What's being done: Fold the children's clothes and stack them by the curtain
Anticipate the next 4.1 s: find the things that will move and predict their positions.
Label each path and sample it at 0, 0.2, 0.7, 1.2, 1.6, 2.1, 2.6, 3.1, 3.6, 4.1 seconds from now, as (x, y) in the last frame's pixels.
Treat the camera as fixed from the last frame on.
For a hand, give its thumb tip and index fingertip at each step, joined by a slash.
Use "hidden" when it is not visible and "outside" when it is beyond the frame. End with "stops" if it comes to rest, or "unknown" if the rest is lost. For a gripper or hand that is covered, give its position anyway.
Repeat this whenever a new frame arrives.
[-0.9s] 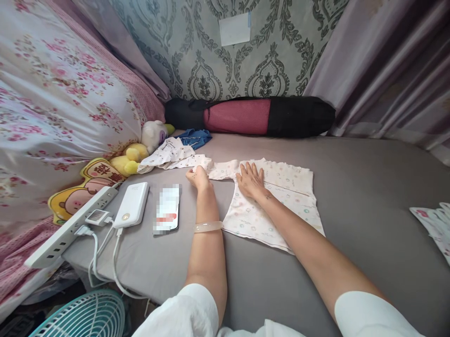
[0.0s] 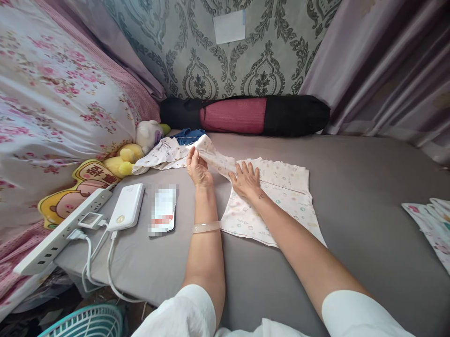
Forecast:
left hand: (196, 151)/(193, 145) (202, 147)/(201, 139) (237, 144)/(237, 136) (278, 177)/(278, 162) (283, 190)/(286, 187) (242, 175)/(246, 167) (242, 174)/(246, 167) (259, 177)/(262, 169) (256, 174)/(249, 165) (255, 172)/(252, 164)
right hand: (231, 172)/(238, 164) (231, 172)/(238, 164) (274, 160)/(261, 160) (286, 163)/(272, 162) (269, 170)/(275, 169) (288, 174)/(290, 167) (295, 173)/(300, 168) (264, 177)/(261, 167) (271, 177)/(278, 169) (277, 175)/(282, 166)

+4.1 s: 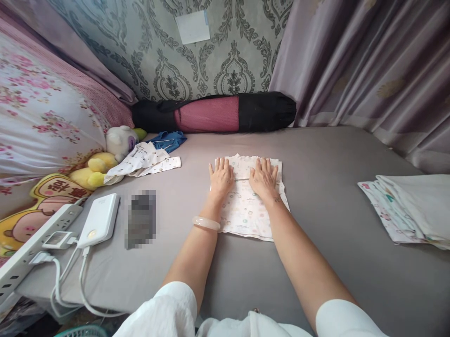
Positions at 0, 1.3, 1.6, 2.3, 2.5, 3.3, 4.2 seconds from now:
left hand: (232, 169)/(229, 161) (211, 216)/(212, 202) (182, 223)/(186, 216) (151, 219)/(149, 217) (175, 213)/(175, 208) (207, 215)/(205, 206) (210, 221)/(210, 219)
right hand: (252, 169)/(257, 160) (264, 208)/(262, 193) (265, 208)/(263, 194) (266, 208)/(263, 194) (265, 208)/(263, 194) (276, 212)/(273, 195) (293, 233)/(289, 230)

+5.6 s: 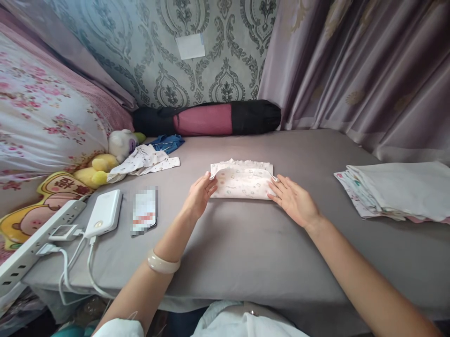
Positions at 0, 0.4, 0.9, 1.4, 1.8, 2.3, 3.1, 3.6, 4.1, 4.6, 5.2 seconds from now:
left hand: (209, 172)/(213, 175) (214, 162)/(217, 167) (218, 157)/(219, 162) (221, 161)/(210, 162) (231, 166)/(225, 159) (240, 174)/(242, 164) (241, 172)/(241, 164) (238, 172)/(233, 165) (235, 172)/(227, 164) (230, 170)/(220, 164) (222, 168)/(213, 161)
right hand: (285, 178)/(276, 173) (277, 166)/(271, 166) (273, 159)/(267, 160) (273, 161)/(271, 160) (264, 161)/(262, 158) (242, 173)/(241, 164) (245, 172)/(245, 163) (248, 172)/(249, 163) (251, 172)/(254, 163) (254, 171)/(259, 164) (263, 169)/(269, 163)

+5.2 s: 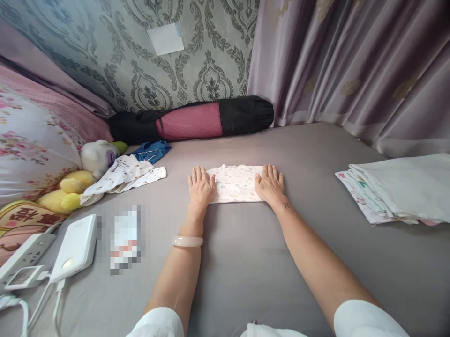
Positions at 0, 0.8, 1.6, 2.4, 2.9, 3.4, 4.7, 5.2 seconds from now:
left hand: (213, 177)/(203, 169) (218, 179)/(210, 172) (226, 181)/(218, 172) (228, 177)/(229, 171) (190, 169)/(197, 170) (185, 171)/(191, 171) (177, 172)/(183, 171) (209, 172)/(210, 165)
right hand: (258, 174)/(265, 166) (252, 176)/(258, 167) (245, 178)/(250, 168) (239, 180)/(242, 170) (225, 181)/(230, 170) (214, 178)/(221, 168) (196, 186)/(200, 175) (218, 179)/(220, 169)

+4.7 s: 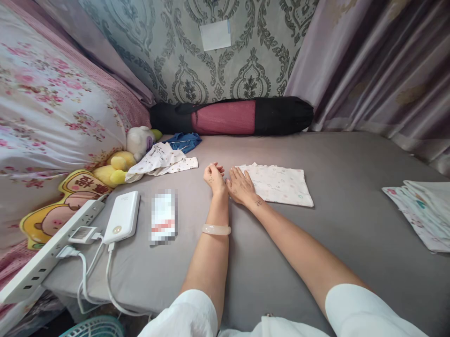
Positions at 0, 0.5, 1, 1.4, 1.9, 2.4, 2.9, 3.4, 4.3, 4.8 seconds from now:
left hand: (212, 164)/(217, 164) (243, 169)/(244, 162) (248, 179)/(251, 166) (259, 182)/(257, 173) (261, 182)/(257, 173) (260, 181)/(252, 171) (252, 176)/(243, 167) (243, 171)/(243, 174) (241, 172)/(241, 169) (241, 169)/(243, 169)
right hand: (227, 180)/(230, 170) (250, 177)/(251, 167) (254, 180)/(255, 169) unknown

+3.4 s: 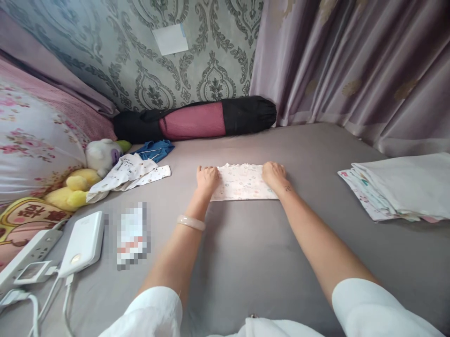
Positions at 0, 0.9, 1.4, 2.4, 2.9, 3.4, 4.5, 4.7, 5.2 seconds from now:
pale pink patterned child's shirt: (241, 182) (242, 182) (242, 180) (244, 163) (243, 182) (243, 188) stops
left hand: (216, 173)/(217, 175) (215, 174)/(216, 170) (214, 171)/(216, 170) (207, 157)/(214, 153) (206, 187)/(216, 185) (205, 204)/(215, 201) (240, 181)/(238, 174) stops
right hand: (265, 169)/(263, 171) (267, 172)/(263, 166) (267, 166)/(264, 164) (279, 155)/(273, 155) (281, 185)/(273, 184) (284, 200)/(271, 198) (243, 184)/(239, 174) stops

